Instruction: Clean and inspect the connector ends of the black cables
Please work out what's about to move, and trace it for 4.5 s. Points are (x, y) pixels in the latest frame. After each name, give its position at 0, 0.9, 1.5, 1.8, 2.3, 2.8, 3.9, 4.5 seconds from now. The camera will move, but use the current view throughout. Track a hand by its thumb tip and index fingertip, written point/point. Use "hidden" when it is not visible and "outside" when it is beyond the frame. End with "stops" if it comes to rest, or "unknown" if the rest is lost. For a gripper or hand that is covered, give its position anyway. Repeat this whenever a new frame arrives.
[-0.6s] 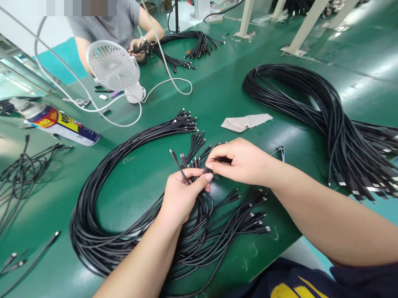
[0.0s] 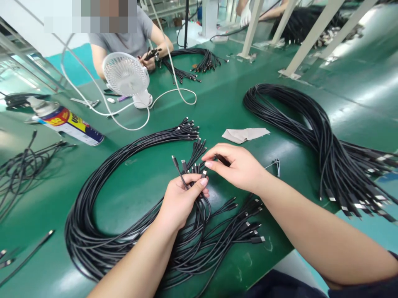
bunch of black cables: (197, 210) (201, 208) (201, 216) (207, 228) (203, 217) (202, 209) (196, 208) (197, 210)
thin black hand tool: (223, 160) (222, 163) (222, 160) (227, 167) (226, 171) (226, 162) hidden hidden
left hand: (208, 177)/(207, 181) (207, 173)/(213, 179) (205, 182)/(214, 191) (229, 202)/(230, 206) (216, 187)/(223, 186) (213, 180)/(218, 185) (217, 183)/(205, 185) (218, 185)/(202, 187)
right hand: (208, 163)/(203, 163) (205, 173)/(213, 177) (205, 165)/(214, 169) (207, 167)/(199, 163) (207, 182)/(212, 183) (215, 165)/(209, 162) (221, 178)/(213, 182) (217, 178)/(212, 182)

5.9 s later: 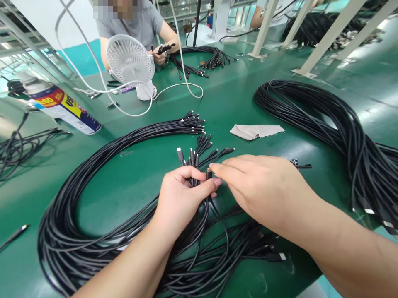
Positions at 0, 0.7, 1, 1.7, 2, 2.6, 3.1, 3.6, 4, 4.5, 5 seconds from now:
thin black hand tool: hidden hidden (228, 168) (230, 161) (238, 158) (240, 151) (242, 145) (241, 161) (236, 165) (237, 166) (244, 158)
left hand: (225, 184)/(208, 183) (222, 180)/(208, 180) (221, 179)/(207, 180) (223, 178)/(207, 180) (223, 178)/(207, 180) (223, 178)/(213, 182) (222, 173)/(227, 178) (230, 181)/(218, 180) (229, 185)/(214, 182) (227, 185)/(215, 183) (226, 181)/(212, 182)
right hand: (227, 173)/(214, 170) (228, 173)/(215, 172) (227, 169)/(215, 163) (227, 168)/(220, 170) (223, 160)/(226, 165) (216, 165)/(221, 176) (231, 146)/(228, 151) (223, 165)/(225, 176) (221, 171)/(222, 180) (222, 172)/(220, 179) (238, 154)/(234, 154)

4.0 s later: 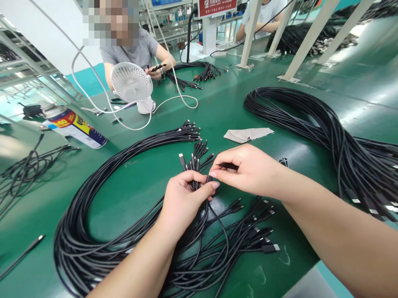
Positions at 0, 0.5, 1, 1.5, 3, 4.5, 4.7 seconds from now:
thin black hand tool: (228, 166) (230, 167) (248, 167) (269, 167) stops
small grey cloth: (247, 135) (247, 135) (247, 135) (236, 134) (210, 154) (202, 167) (221, 146)
left hand: (223, 185)/(210, 183) (221, 185)/(211, 183) (220, 181)/(208, 183) (221, 181)/(211, 183) (220, 178)/(212, 182) (218, 178)/(208, 184) (217, 177)/(209, 183)
right hand: (215, 172)/(216, 180) (216, 173)/(215, 180) (233, 157)/(230, 157) (237, 139)/(236, 135) (211, 148)/(217, 159) (209, 160)/(212, 168) (220, 137)/(226, 150)

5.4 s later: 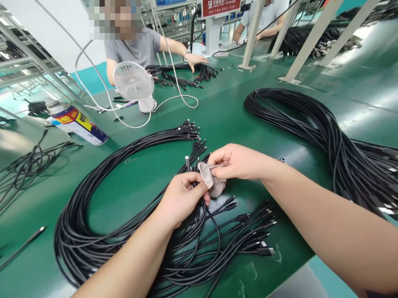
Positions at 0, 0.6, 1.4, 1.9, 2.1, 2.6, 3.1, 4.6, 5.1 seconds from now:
small grey cloth: (212, 179) (210, 175) (204, 173) (201, 167) (201, 164) (207, 157) (201, 166) (212, 156) (203, 166)
left hand: (217, 180)/(213, 188) (215, 174)/(208, 183) (216, 178)/(209, 183) (217, 179)/(209, 179) (216, 178)/(206, 179) (213, 173)/(207, 181) (212, 172)/(215, 183) (212, 173)/(217, 187) (216, 177)/(217, 186)
right hand: (212, 177)/(209, 178) (210, 172)/(206, 173) (205, 172)/(207, 174) (206, 165)/(208, 175) (208, 163)/(205, 170) (207, 154)/(208, 163) (206, 163)/(209, 173) (211, 150)/(207, 157) (203, 168)/(214, 174)

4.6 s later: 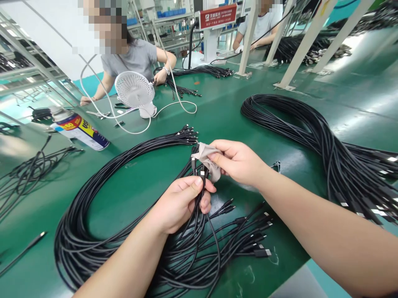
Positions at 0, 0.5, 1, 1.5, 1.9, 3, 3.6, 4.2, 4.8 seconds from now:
small grey cloth: (208, 161) (200, 170) (209, 148) (202, 165) (231, 183) (214, 161) (217, 172) (216, 176) (214, 181)
left hand: (208, 177)/(213, 190) (212, 181)/(214, 189) (214, 180)/(211, 189) (218, 185)/(204, 191) (215, 183)/(214, 184) (211, 179)/(208, 177) (209, 176)/(209, 182) (207, 174)/(202, 179) (205, 168)/(200, 180)
right hand: (207, 155)/(204, 161) (200, 172)/(211, 178) (211, 149)/(221, 158) (201, 166)/(211, 170) (231, 179)/(240, 181) (203, 150)/(207, 159) (204, 169)/(203, 173) (204, 175)/(205, 168) (198, 172)/(205, 171)

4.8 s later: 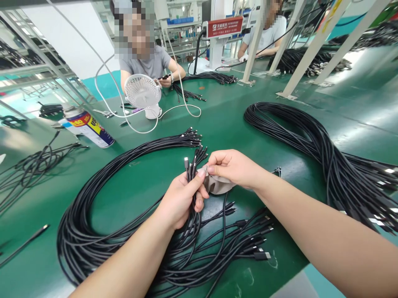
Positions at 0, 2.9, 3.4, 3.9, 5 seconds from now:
small grey cloth: (218, 182) (206, 183) (206, 185) (206, 180) (216, 177)
left hand: (210, 169)/(204, 181) (198, 167)/(191, 188) (200, 168)/(191, 189) (201, 169)/(194, 188) (210, 173)/(206, 188)

